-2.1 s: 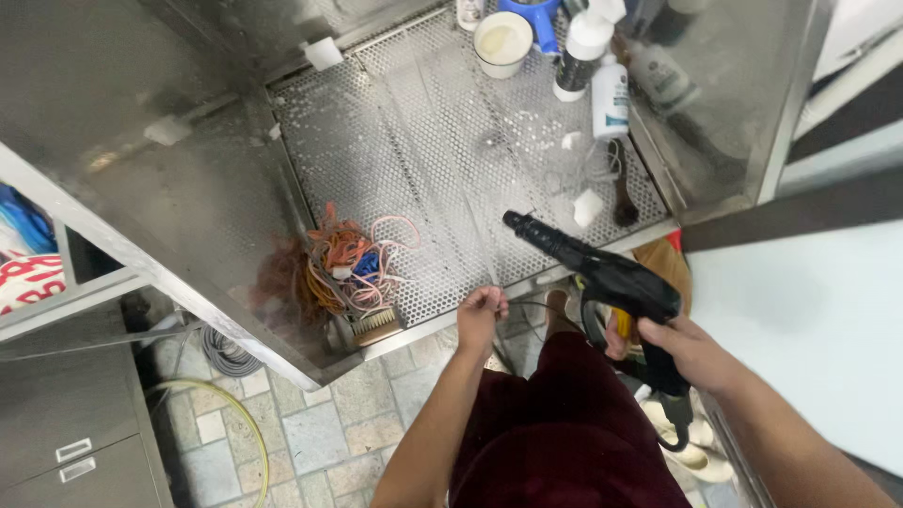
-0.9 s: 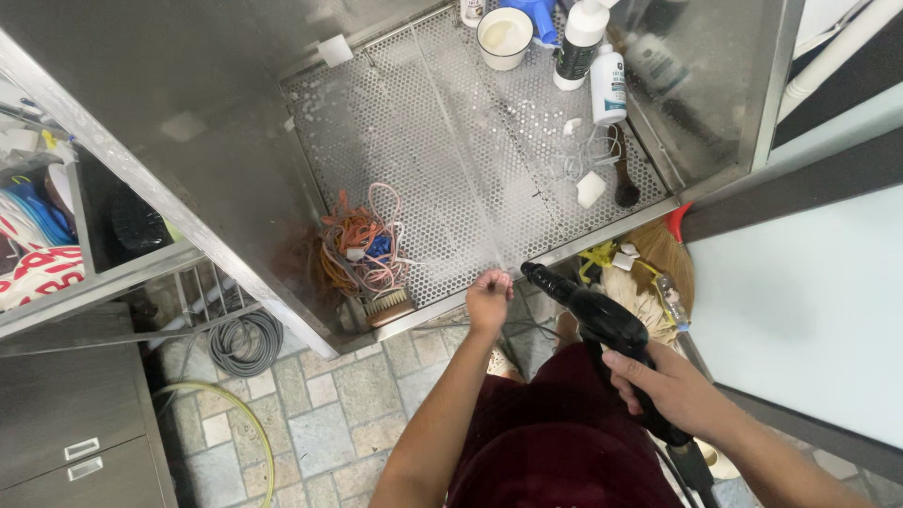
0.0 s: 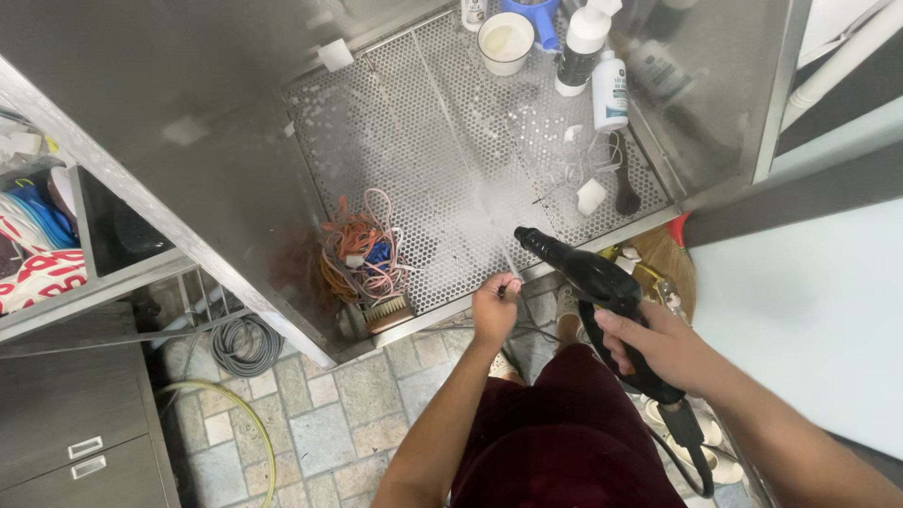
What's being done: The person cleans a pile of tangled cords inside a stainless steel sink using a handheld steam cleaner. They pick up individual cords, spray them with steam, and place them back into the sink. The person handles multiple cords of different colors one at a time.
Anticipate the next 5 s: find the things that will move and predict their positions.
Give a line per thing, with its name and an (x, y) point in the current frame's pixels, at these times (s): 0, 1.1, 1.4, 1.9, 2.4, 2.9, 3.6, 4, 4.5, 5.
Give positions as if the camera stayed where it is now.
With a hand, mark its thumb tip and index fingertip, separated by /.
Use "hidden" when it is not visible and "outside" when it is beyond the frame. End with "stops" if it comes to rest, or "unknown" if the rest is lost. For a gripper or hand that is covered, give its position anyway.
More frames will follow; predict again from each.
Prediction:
black steam cleaner gun: (598, 279) (529, 211) (539, 204) (538, 201) (540, 207) (594, 260) (550, 204) (530, 188) (508, 147) (484, 98)
gray shoelace: (466, 162) (468, 145) (468, 142) (468, 146) (466, 146) (457, 149) (453, 155) stops
left hand: (517, 282)/(516, 280) (513, 232)/(517, 232) (511, 235)/(513, 236) (509, 236)/(512, 238) (509, 239)/(511, 238) (506, 255)/(511, 258) (502, 268)/(505, 268) stops
right hand: (602, 315)/(614, 336) (527, 252)/(526, 237) (531, 246)/(535, 231) (535, 247)/(534, 229) (532, 243)/(537, 240) (590, 288)/(612, 310) (545, 231)/(567, 252) (526, 217)/(546, 232) (506, 177)/(526, 191) (479, 128)/(499, 142)

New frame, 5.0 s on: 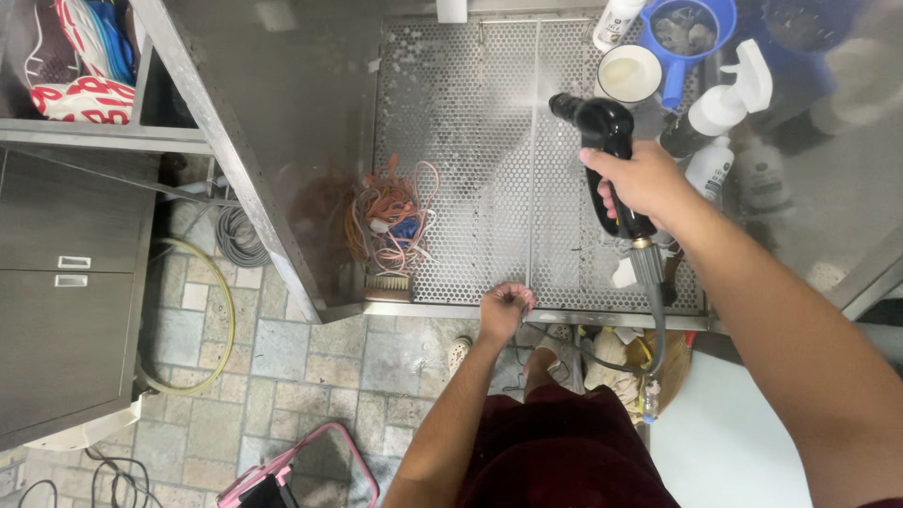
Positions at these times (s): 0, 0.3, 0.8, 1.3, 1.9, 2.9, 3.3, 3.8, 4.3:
black steam cleaner gun: (605, 126) (612, 95) (653, 72) (688, 208) (682, 220) (636, 210) (615, 170) (627, 91) (636, 89)
gray shoelace: (533, 158) (534, 156) (536, 157) (528, 125) (521, 102) (515, 116) stops
left hand: (528, 291)/(530, 293) (529, 292)/(531, 296) (524, 287)/(527, 289) (497, 235)/(484, 221) (505, 195)/(496, 194) (493, 211)/(492, 213) (498, 212)/(494, 215) (500, 214)/(498, 212) (504, 213)/(502, 211)
right hand: (585, 155)/(597, 177) (591, 123)/(600, 142) (629, 104)/(632, 119) (669, 240)/(667, 247) (659, 244)/(657, 261) (615, 237)/(616, 258) (599, 196)/(605, 216) (603, 124)/(608, 142) (612, 120)/(612, 132)

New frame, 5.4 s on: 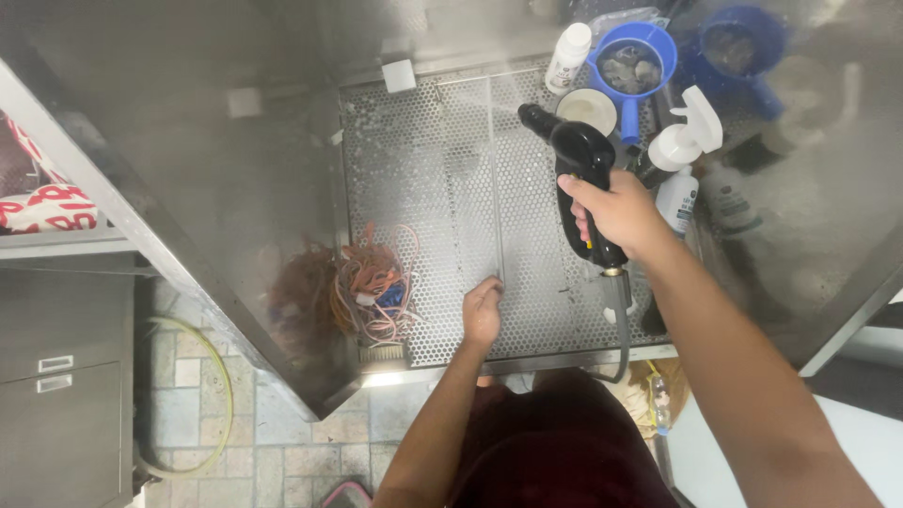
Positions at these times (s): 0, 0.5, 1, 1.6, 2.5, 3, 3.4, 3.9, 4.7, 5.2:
black steam cleaner gun: (583, 150) (565, 185) (651, 233) (753, 293) (783, 332) (692, 294) (632, 228) (651, 194) stops
gray shoelace: (495, 183) (475, 162) (475, 162) (608, 247) (724, 266) hidden hidden hidden hidden hidden
white shoelace: hidden hidden hidden hidden hidden hidden hidden hidden (490, 157) (450, 118)
left hand: (494, 293)/(503, 294) (493, 323)/(495, 320) (502, 234)/(482, 220) (643, 343)/(647, 336) (672, 275)/(679, 267) (561, 268)/(562, 248) (416, 309)/(406, 294) (413, 330)/(414, 319) (439, 256)/(441, 258) (389, 225)/(392, 225)
right hand: (562, 180)/(572, 198) (553, 210)/(553, 213) (634, 253)/(629, 253) (730, 316)/(722, 307) (758, 350)/(747, 341) (679, 313)/(675, 309) (631, 249)/(645, 238) (575, 273)/(586, 241) (572, 55)/(574, 61) (533, 15)/(538, 11)

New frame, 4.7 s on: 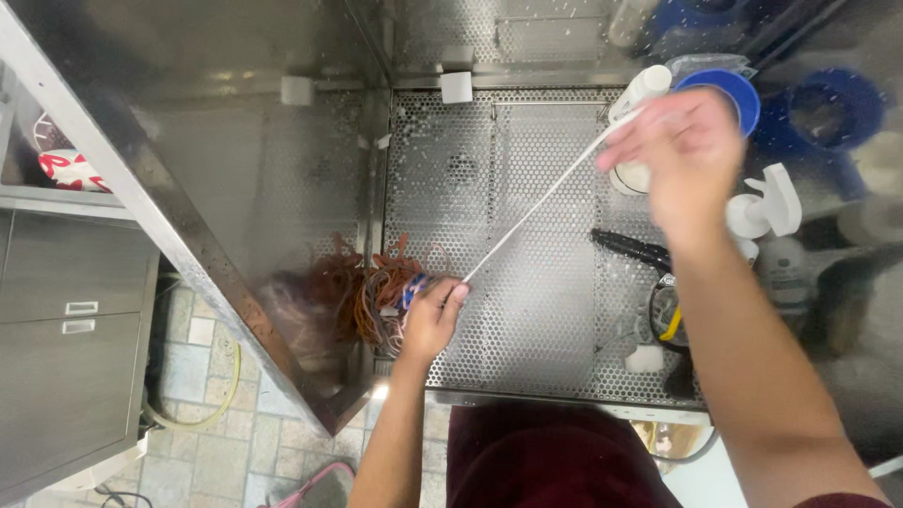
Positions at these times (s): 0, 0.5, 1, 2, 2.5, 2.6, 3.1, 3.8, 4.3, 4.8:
white shoelace: (539, 202) (502, 147) (520, 79) (546, 180) (545, 211) (536, 227) (514, 247) (535, 265) (554, 268) (553, 277)
left hand: (466, 288)/(466, 288) (421, 249)/(424, 248) (484, 76)/(489, 52) (547, 260)/(555, 274) (546, 309)/(556, 317) (530, 319)/(537, 318) (496, 349)/(513, 357) (532, 379)/(548, 375) (554, 411)/(558, 402) (565, 435)/(567, 434)
right hand: (651, 120)/(652, 126) (609, 51)/(614, 47) (570, 82)/(571, 76) (560, 258)/(563, 267) (556, 348)/(547, 354) (543, 369)/(534, 374) (525, 376)/(517, 372) (547, 408)/(543, 408) (565, 399)/(567, 400) (566, 403)/(570, 404)

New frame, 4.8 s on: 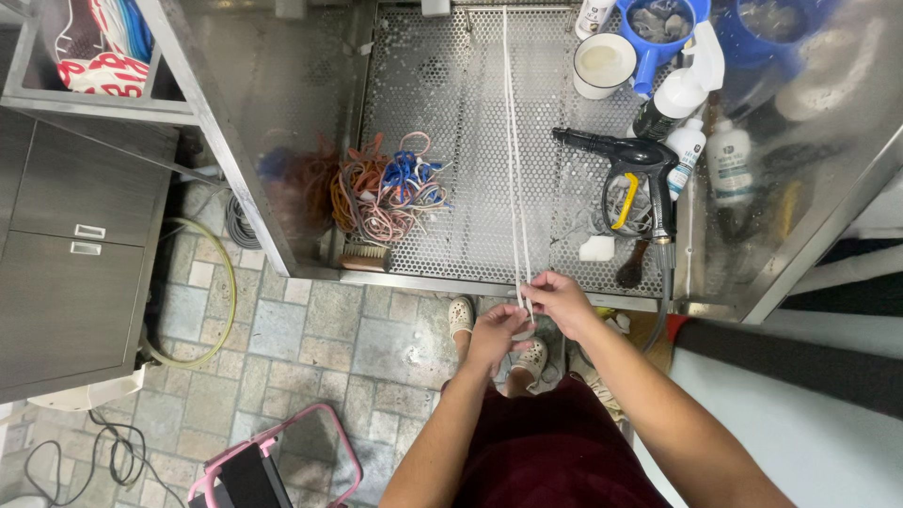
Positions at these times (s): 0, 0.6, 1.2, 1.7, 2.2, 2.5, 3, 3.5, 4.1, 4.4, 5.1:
black steam cleaner gun: (639, 155) (639, 155) (625, 166) (626, 371) (562, 454) (542, 444) (552, 417) (554, 279) (561, 282) (566, 277) (554, 288)
white shoelace: (515, 167) (518, 169) (493, 179) (497, 165) (500, 167) (501, 164) (502, 169) (507, 175) (517, 182) (515, 178) (504, 174)
left hand: (522, 312)/(525, 313) (520, 323)/(519, 325) (484, 338)/(485, 338) (495, 326)/(498, 325) (504, 323)/(508, 322) (503, 324)/(506, 326) (505, 329)/(508, 330) (517, 330)/(521, 328) (523, 307)/(527, 304) (524, 300)/(528, 304) (513, 299)/(518, 303)
right hand: (525, 288)/(529, 290) (524, 294)/(528, 292) (620, 218)/(653, 192) (612, 417)/(589, 395) (547, 477)/(541, 504) (525, 462)/(524, 501) (527, 437)/(530, 457) (523, 320)/(533, 310) (535, 321)/(541, 310) (539, 318)/(546, 306) (529, 324)/(535, 322)

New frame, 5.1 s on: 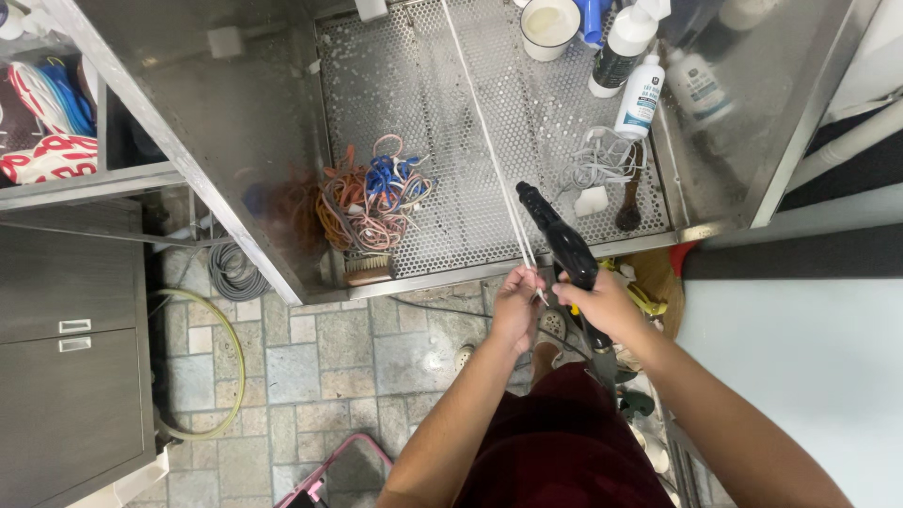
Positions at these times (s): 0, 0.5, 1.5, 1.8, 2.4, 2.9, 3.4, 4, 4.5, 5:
black steam cleaner gun: (569, 248) (620, 344) (584, 252) (590, 205) (562, 219) (553, 221) (541, 235) (549, 255) (537, 166) (515, 83)
white shoelace: (491, 152) (483, 154) (473, 158) (478, 161) (501, 153) (490, 128) (453, 136) (462, 130) (462, 126) (462, 120)
left hand: (531, 272)/(537, 274) (517, 290)/(522, 292) (518, 303)/(521, 303) (527, 306)/(532, 307) (560, 290)/(567, 294) (515, 252)/(508, 236) (476, 233)/(477, 238) (483, 243)/(481, 246) (492, 244)/(489, 251) (499, 241)/(492, 245)
right hand: (555, 290)/(561, 287) (608, 375)/(636, 398) (576, 285)/(583, 289) (577, 245)/(577, 246) (552, 259)/(555, 253) (541, 260)/(544, 254) (523, 258)/(529, 269) (531, 273)/(559, 311) (520, 189)/(545, 220) (501, 110)/(519, 128)

